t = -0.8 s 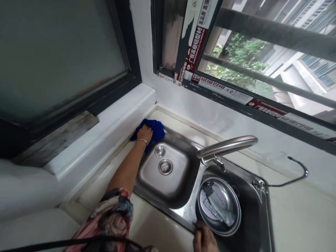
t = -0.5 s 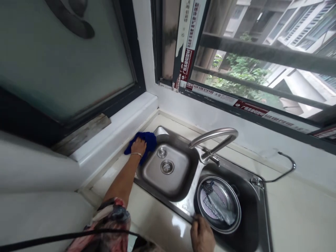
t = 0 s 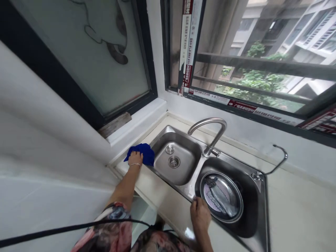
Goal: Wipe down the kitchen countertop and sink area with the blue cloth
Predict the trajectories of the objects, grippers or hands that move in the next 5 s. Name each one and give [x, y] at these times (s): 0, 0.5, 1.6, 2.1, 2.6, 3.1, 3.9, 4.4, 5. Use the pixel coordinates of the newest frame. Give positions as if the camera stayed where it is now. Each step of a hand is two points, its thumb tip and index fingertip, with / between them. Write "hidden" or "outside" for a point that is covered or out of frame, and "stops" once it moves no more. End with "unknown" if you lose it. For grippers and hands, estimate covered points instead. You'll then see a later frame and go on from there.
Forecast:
blue cloth: [141, 153] [144, 151] [167, 128] [170, 124] [161, 132] [143, 154] [135, 164] [133, 160] [155, 189]
left hand: [141, 153]/[140, 152] [145, 150]/[144, 149] [168, 125]/[167, 125] [171, 121]/[170, 121] [162, 132]/[161, 131] [143, 153]/[142, 152] [133, 165]/[127, 168] [133, 160]/[127, 165] [155, 193]/[155, 195]

